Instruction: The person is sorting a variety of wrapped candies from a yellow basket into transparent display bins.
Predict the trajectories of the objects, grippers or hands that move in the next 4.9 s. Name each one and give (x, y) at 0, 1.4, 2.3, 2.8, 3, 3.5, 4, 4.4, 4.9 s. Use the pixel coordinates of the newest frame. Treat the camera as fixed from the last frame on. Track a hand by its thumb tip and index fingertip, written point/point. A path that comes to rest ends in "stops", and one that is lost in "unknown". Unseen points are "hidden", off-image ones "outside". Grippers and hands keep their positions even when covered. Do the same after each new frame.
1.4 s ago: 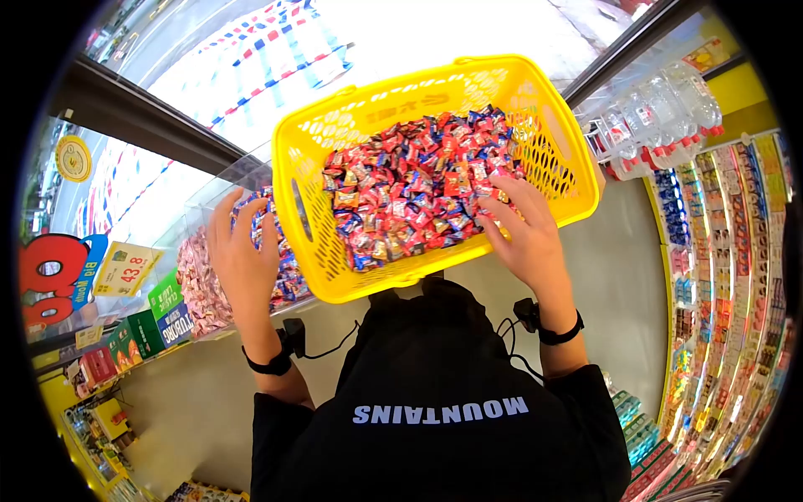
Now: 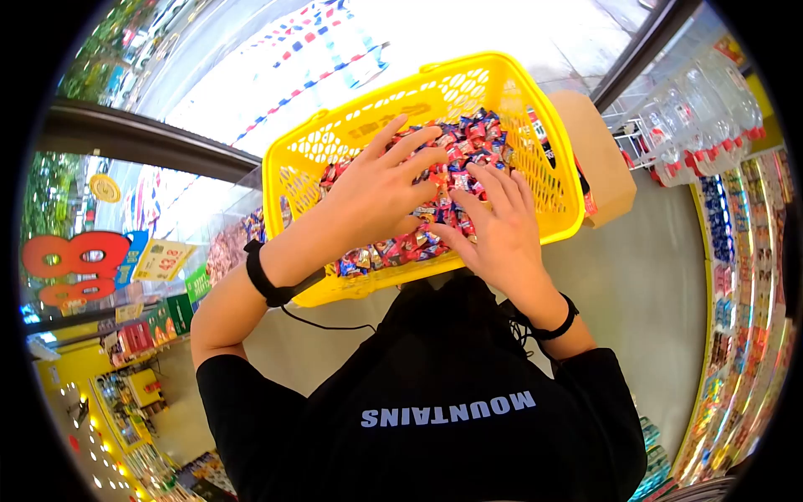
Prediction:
red wrapped candy: hidden hidden hidden hidden hidden hidden hidden (323, 210) (284, 281)
left hand: (416, 219)/(423, 196) (280, 275)/(274, 267) (284, 277)/(284, 272) (279, 270)/(271, 256) (281, 265)/(269, 247) (285, 264)/(279, 245) (290, 267)/(284, 246) (285, 269)/(269, 244) (275, 287)/(264, 281)
right hand: (439, 227)/(459, 197) (291, 265)/(278, 254) (289, 264)/(278, 258) (286, 266)/(279, 259) (288, 279)/(278, 270) (343, 213)/(339, 199) (379, 199)/(369, 198) (326, 223)/(325, 208) (297, 287)/(293, 273)

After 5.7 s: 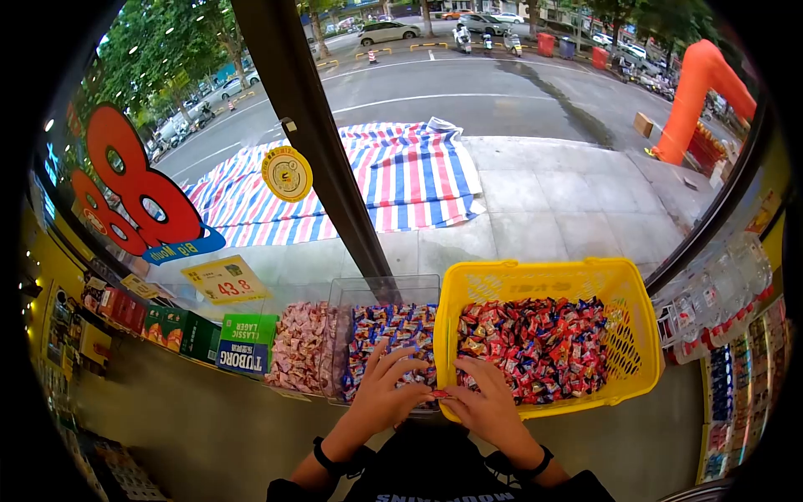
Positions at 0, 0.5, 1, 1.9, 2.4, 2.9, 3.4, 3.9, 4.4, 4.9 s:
red wrapped candy: (440, 394) (367, 378) (362, 316) hidden hidden hidden hidden hidden hidden hidden
dark red wrapped candy: hidden hidden hidden hidden hidden hidden hidden (501, 320) (480, 373) (487, 389)
left hand: (427, 400)/(424, 392) (357, 382)/(356, 374) (322, 353)/(326, 331) (322, 355)/(325, 326) (388, 379)/(386, 337) (451, 377)/(452, 340) (447, 372)/(449, 338) (448, 374)/(450, 341) (474, 389)/(473, 367) (474, 395)/(470, 390)
right hand: (447, 401)/(451, 389) (376, 384)/(375, 379) (365, 320)/(368, 317) (360, 313)/(361, 303) (408, 379)/(410, 352) (505, 382)/(513, 353) (505, 336)/(505, 321) (504, 327)/(503, 323) (490, 382)/(494, 374) (502, 395)/(499, 380)

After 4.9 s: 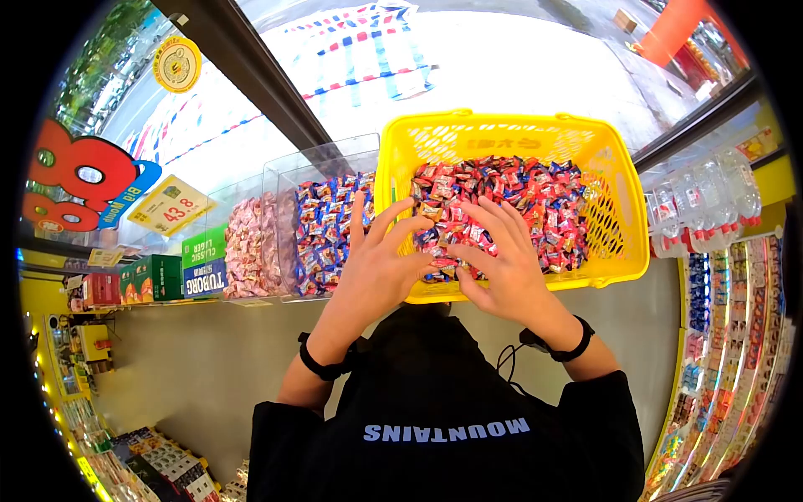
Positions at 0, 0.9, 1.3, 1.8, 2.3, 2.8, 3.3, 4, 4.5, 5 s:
dark red wrapped candy: (444, 262) (338, 195) (322, 176) hidden hidden hidden hidden hidden hidden hidden
left hand: (429, 271)/(424, 265) (338, 208)/(332, 198) (322, 179)/(317, 173) (325, 168)/(326, 154) (435, 241)/(440, 204) (443, 240)/(450, 211) (446, 245)/(454, 215) (528, 195)/(546, 165) (564, 203)/(564, 188) (575, 205)/(575, 197)
right hand: (463, 269)/(458, 250) (396, 249)/(392, 234) (399, 253)/(394, 234) (396, 254)/(389, 235) (477, 254)/(478, 231) (500, 248)/(504, 230) (502, 249)/(504, 228) (594, 237)/(599, 220) (605, 229)/(611, 213) (607, 227)/(613, 210)

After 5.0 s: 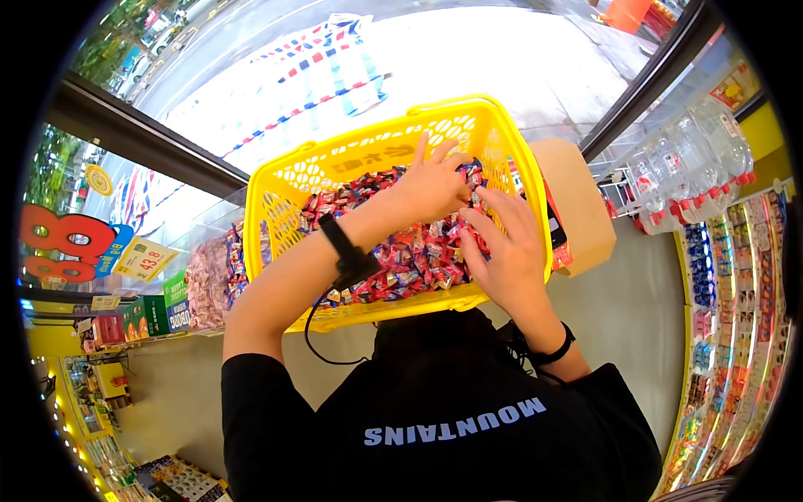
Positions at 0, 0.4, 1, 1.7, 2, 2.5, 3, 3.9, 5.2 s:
red and brown wrapped candy: (473, 201) (425, 244) (247, 290) (244, 282) (242, 283) (242, 284) (244, 282) (241, 229) hidden
left hand: (456, 209)/(459, 198) (411, 257)/(410, 237) (246, 302)/(241, 289) (247, 290)/(238, 278) (245, 285)/(237, 278) (235, 290)/(228, 281) (241, 292)/(239, 277) (239, 234)/(236, 228) (274, 277)/(272, 248)
right hand: (466, 234)/(466, 211) (428, 255)/(433, 237) (257, 297)/(255, 287) (249, 286)/(250, 280) (246, 288)/(247, 278) (246, 294)/(244, 277) (252, 292)/(250, 277) (249, 291)/(245, 270) (322, 292)/(317, 277)

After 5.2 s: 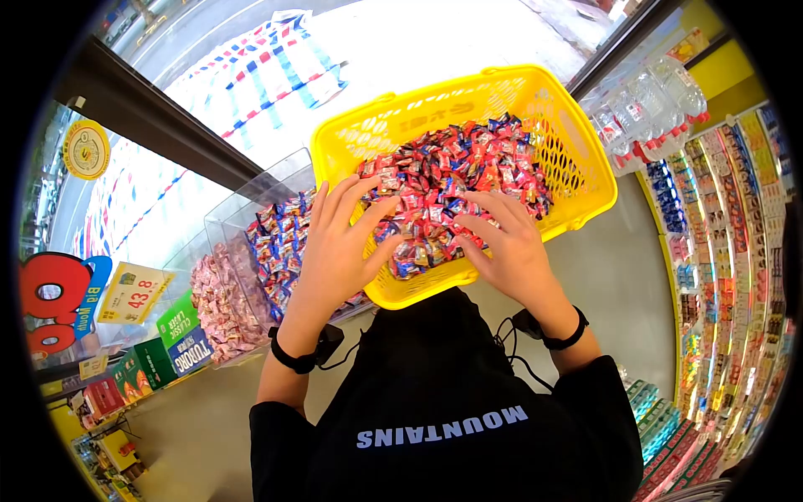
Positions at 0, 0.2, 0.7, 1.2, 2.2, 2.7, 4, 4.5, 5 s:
left hand: (391, 239)/(393, 201) (399, 226)/(396, 194) (396, 228)/(396, 199) (399, 230)/(396, 200) (403, 241)/(397, 230) (407, 245)/(395, 241) (324, 245)/(309, 223) (360, 248)/(344, 227) (366, 247)/(354, 223)
right hand: (463, 238)/(463, 220) (466, 233)/(465, 215) (458, 198)/(451, 186) (454, 203)/(435, 199) (417, 253)/(407, 236) (431, 243)/(421, 219) (453, 211)/(444, 197) (441, 197)/(427, 195) (412, 231)/(403, 218)

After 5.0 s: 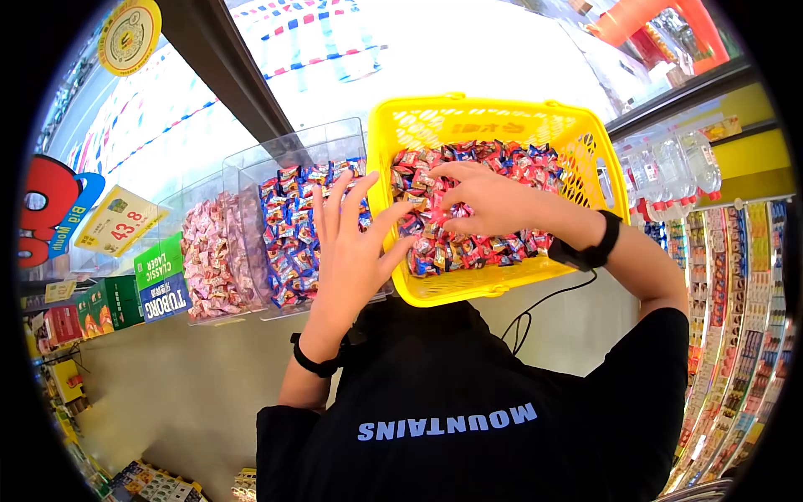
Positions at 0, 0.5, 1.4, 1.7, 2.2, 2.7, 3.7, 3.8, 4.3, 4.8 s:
red wrapped candy: (440, 215) (463, 239) hidden hidden hidden hidden hidden hidden hidden hidden
blue wrapped candy: hidden hidden hidden hidden hidden hidden (562, 242) (563, 247) (548, 252) (471, 274)
left hand: (405, 237)/(403, 211) (447, 244)/(440, 233) (455, 243)/(461, 218) (487, 203)/(514, 177) (542, 186)/(544, 175) (522, 186)/(520, 178) (555, 251)/(551, 243) (558, 254)/(554, 242) (544, 267)/(539, 250) (463, 293)/(460, 268)
right hand: (450, 233)/(442, 217) (470, 256)/(471, 230) (550, 230)/(555, 213) (587, 220)/(595, 208) (593, 219)/(599, 209) (591, 219)/(597, 209) (571, 249)/(572, 238) (570, 250)/(571, 239) (568, 262)/(569, 253) (492, 278)/(496, 271)

